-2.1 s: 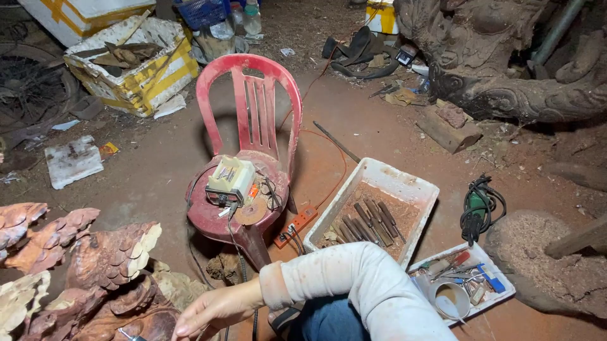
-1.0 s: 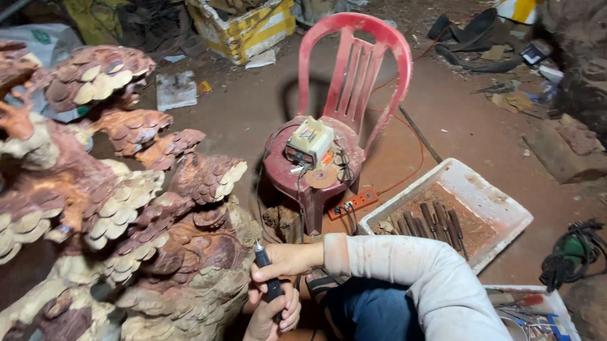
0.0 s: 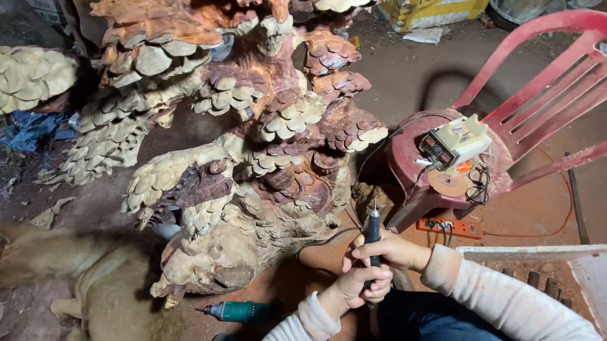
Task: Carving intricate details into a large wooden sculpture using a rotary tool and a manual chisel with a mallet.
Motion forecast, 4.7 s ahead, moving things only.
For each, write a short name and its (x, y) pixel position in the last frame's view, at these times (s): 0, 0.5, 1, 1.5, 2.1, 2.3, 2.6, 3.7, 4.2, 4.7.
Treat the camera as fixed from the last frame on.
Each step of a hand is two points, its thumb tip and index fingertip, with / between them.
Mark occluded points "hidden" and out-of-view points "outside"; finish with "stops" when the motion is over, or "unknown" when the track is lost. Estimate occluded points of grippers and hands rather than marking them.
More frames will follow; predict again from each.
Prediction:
black pen-style rotary carving tool: (374, 246) (369, 242) (367, 244) (374, 252) (359, 239) (361, 238) (366, 241) (370, 244) (386, 268) (379, 265)
left hand: (386, 273)/(374, 281) (380, 263)/(376, 259) (380, 265)/(374, 263) unknown
right hand: (356, 255)/(366, 260) (351, 250)/(360, 256) (351, 252)/(359, 260) (359, 277)/(375, 281) (356, 233)/(350, 233) (373, 209)/(360, 212) (382, 207)/(369, 206) (350, 249)/(351, 249) (373, 296)/(364, 304) (374, 298)/(355, 296)

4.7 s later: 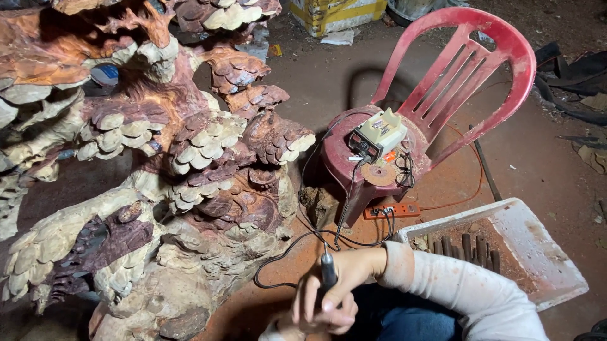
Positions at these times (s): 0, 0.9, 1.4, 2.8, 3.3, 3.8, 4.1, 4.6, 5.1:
black pen-style rotary carving tool: (328, 277) (323, 262) (317, 254) (292, 250) (291, 249) (291, 249) (284, 241) (278, 234) (275, 231)
right hand: (328, 313)/(311, 315) (343, 206)/(343, 206) (361, 151)/(360, 142) (364, 149)/(365, 146) (364, 149)/(365, 144) (368, 144)/(369, 141) (371, 142)/(373, 140) (373, 143)/(376, 141) (374, 142)/(376, 144)

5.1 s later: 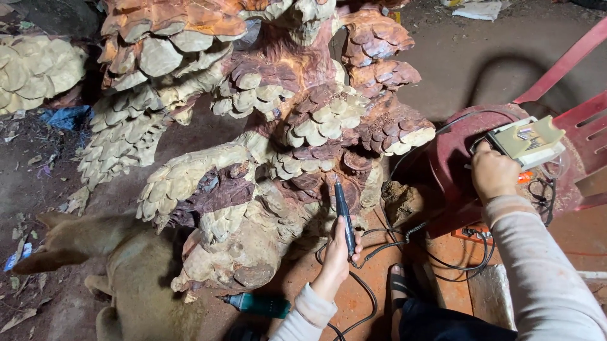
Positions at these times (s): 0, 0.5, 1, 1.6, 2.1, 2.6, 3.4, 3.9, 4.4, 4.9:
black pen-style rotary carving tool: (344, 217) (343, 207) (343, 209) (344, 211) (344, 209) (345, 210) (344, 205) (344, 208) (356, 210) (362, 208)
left hand: (340, 218)/(355, 217) (342, 205)/(343, 204) (337, 197)/(342, 198) (339, 198)/(342, 199) (339, 197)/(343, 199) (343, 202)/(347, 204) (344, 210)/(343, 208) (345, 212)/(342, 211) (356, 210)/(352, 210) (363, 216)/(360, 210)
right hand: (484, 153)/(486, 155) (336, 193)/(341, 207) (327, 181)/(331, 194) (330, 180)/(334, 194) (330, 180)/(335, 194) (332, 184)/(338, 198) (334, 185)/(344, 202) (334, 189)/(345, 203) (336, 190)/(353, 199) (343, 191)/(361, 201)

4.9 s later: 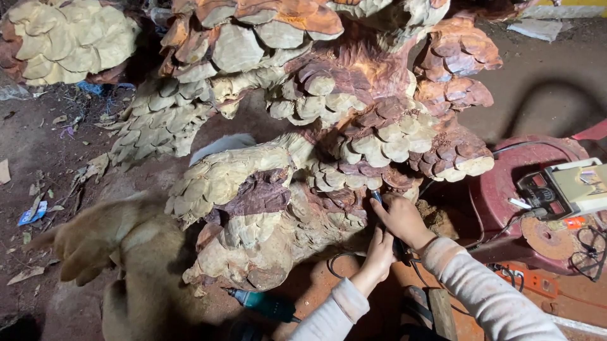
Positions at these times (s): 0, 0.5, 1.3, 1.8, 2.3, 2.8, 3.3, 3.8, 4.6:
black pen-style rotary carving tool: (388, 224) (388, 228) (389, 228) (388, 226) (389, 227) (387, 226) (384, 225) (382, 229) (376, 229)
left hand: (388, 232)/(383, 224) (388, 233)/(383, 229) (389, 232)/(385, 227) (388, 233)/(386, 227) (389, 232)/(381, 229) (388, 232)/(382, 227) (385, 228)/(379, 222) (379, 222)/(374, 220) (377, 226)/(372, 226)
right hand: (373, 203)/(390, 216) (373, 205)/(387, 214) (374, 204)/(387, 214) (374, 204)/(386, 214) (375, 205)/(392, 218) (373, 203)/(388, 215) (371, 201)/(385, 215) (371, 191)/(380, 208) (370, 199)/(377, 215)

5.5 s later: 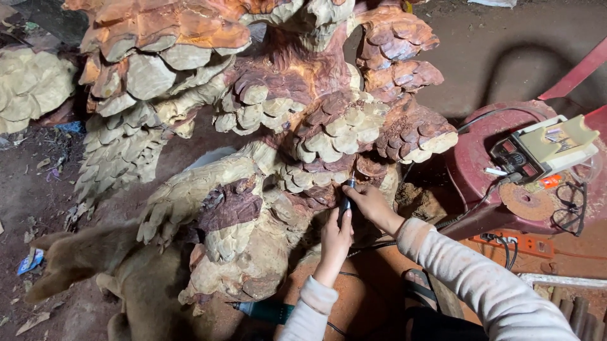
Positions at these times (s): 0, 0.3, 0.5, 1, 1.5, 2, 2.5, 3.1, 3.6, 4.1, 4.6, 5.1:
black pen-style rotary carving tool: (345, 210) (346, 210) (345, 210) (347, 211) (347, 211) (344, 212) (356, 218) (362, 224) (363, 224) (363, 224) (366, 226) (367, 228)
left hand: (348, 212)/(349, 215) (349, 213)/(350, 220) (349, 213)/(351, 222) (349, 214)/(353, 225) (350, 217)/(354, 227) (346, 217)/(348, 225) (355, 218)/(357, 221) (362, 221)/(365, 227) (362, 221)/(366, 228) (363, 221)/(366, 228) (365, 226)/(366, 230) (367, 227)/(368, 231)
right hand: (345, 190)/(349, 203) (346, 191)/(351, 204) (348, 193)/(353, 206) (346, 196)/(354, 206) (347, 196)/(353, 208) (343, 195)/(351, 207) (349, 199)/(359, 206) (355, 200)/(363, 206) (354, 203)/(365, 208) (354, 203)/(363, 208) (359, 204)/(367, 215) (359, 206)/(368, 217)

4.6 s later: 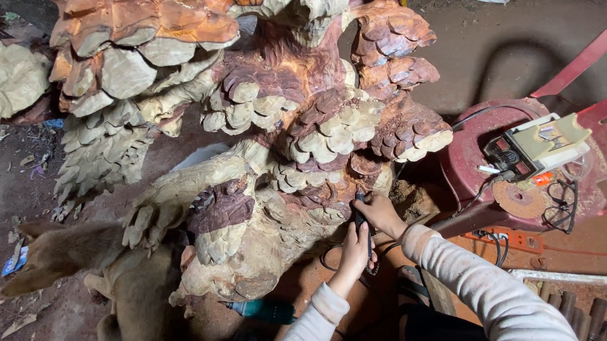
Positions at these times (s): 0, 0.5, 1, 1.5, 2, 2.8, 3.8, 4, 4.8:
black pen-style rotary carving tool: (362, 224) (363, 226) (372, 230) (373, 229) (372, 232) (376, 229) (379, 224) stops
left hand: (362, 224)/(363, 228) (364, 225)/(365, 229) (376, 228)/(368, 227) (374, 225)/(370, 225) (372, 231)/(370, 226) (377, 228)/(368, 228) (386, 226)/(373, 226) stops
right hand: (355, 202)/(363, 213) (356, 203)/(365, 215) (357, 203)/(369, 214) (357, 201)/(366, 212) (349, 210)/(360, 209) (349, 213)/(359, 213) (351, 212)/(361, 213) stops

